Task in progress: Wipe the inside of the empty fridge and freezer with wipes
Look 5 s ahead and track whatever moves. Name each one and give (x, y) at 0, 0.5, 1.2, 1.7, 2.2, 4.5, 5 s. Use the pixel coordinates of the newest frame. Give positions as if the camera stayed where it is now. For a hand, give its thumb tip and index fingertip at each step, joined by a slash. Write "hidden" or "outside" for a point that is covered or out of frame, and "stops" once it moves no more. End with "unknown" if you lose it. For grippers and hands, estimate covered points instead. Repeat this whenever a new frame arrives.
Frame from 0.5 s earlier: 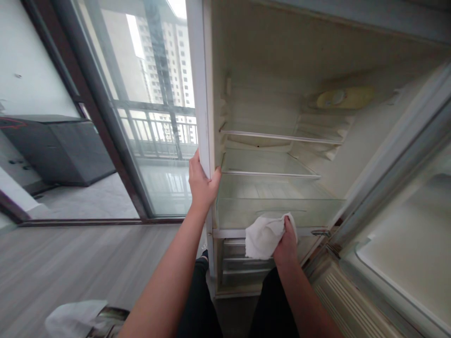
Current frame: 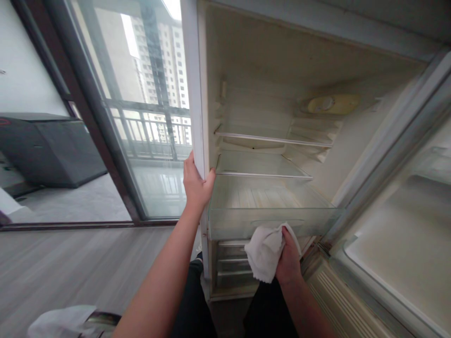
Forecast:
white cleaning wipe: (270, 215) (285, 182) (221, 221) hidden hidden (228, 220) (224, 203)

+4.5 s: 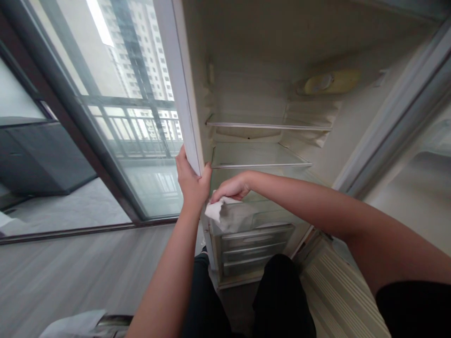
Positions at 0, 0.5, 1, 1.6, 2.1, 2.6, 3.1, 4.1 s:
white cleaning wipe: (229, 214) (224, 196) (220, 186) (223, 174) (247, 175) (245, 178) (243, 180) (245, 182)
left hand: (208, 165)/(187, 144) (209, 173)/(186, 152) stops

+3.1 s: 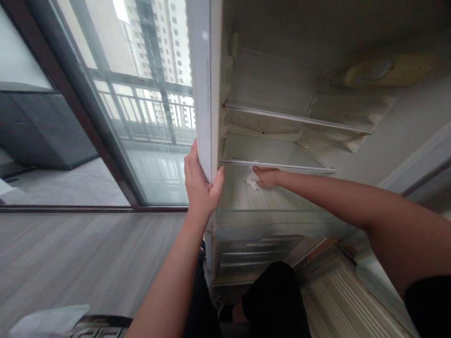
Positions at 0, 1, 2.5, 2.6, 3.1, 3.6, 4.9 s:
white cleaning wipe: (253, 179) (254, 181) (299, 175) (301, 176) (315, 192) (348, 216) (239, 207)
right hand: (258, 183)/(252, 170) (258, 184)/(253, 177) (305, 181)/(300, 174) (307, 183)/(301, 175) (332, 202)/(320, 195) (320, 223)/(331, 220) (238, 215)/(239, 213)

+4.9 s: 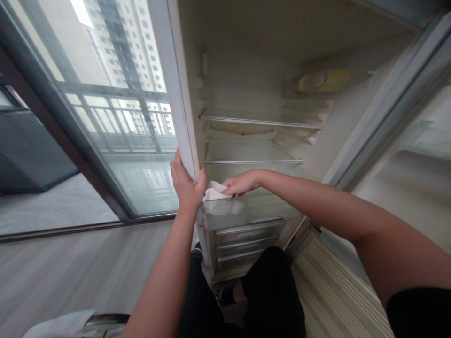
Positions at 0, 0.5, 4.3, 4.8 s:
white cleaning wipe: (221, 199) (291, 192) hidden (243, 208)
right hand: (221, 205)/(222, 204) (289, 202)/(299, 198) unknown

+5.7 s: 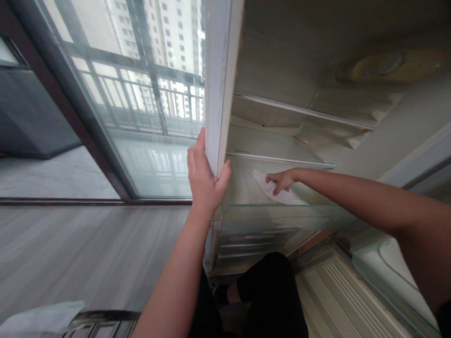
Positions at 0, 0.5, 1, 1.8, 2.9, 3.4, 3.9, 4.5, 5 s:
white cleaning wipe: (276, 191) (251, 196) (300, 196) (309, 191) hidden hidden (304, 218) (241, 170) (273, 166)
clear plastic crisper drawer: (279, 201) (279, 201) (279, 201) (279, 201) (279, 178) (274, 170) (280, 172) stops
left hand: (230, 164)/(202, 131) (231, 164)/(203, 131) (231, 164)/(202, 130) (230, 170)/(209, 144) (278, 202)/(268, 179) (282, 197)/(272, 178) (238, 206)/(216, 191) (220, 199)/(201, 186) (219, 200)/(201, 187)
right hand: (274, 197)/(267, 185) (248, 203)/(244, 195) (298, 201)/(294, 194) (301, 221)/(305, 189) unknown

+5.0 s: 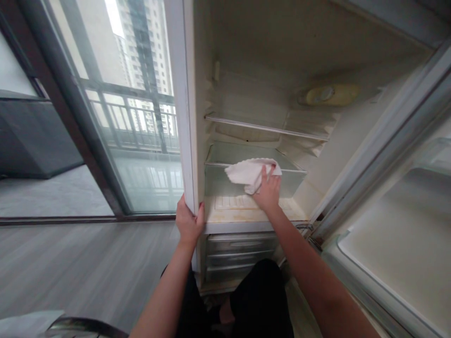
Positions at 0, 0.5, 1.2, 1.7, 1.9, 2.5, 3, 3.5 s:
white cleaning wipe: (252, 174) (272, 193) (216, 196) (197, 146) (203, 180) (229, 215) (220, 205) (229, 208)
left hand: (201, 205)/(185, 193) (201, 205)/(186, 194) (201, 206)/(185, 195) (202, 205)/(186, 194) (195, 208)/(192, 200) (202, 208)/(185, 197) stops
right hand: (250, 187)/(263, 166) (255, 198)/(266, 195) (207, 206)/(200, 197) (187, 146)/(180, 149) (192, 181)/(184, 187) (234, 224)/(233, 218) (204, 220)/(210, 210) (219, 216)/(224, 208)

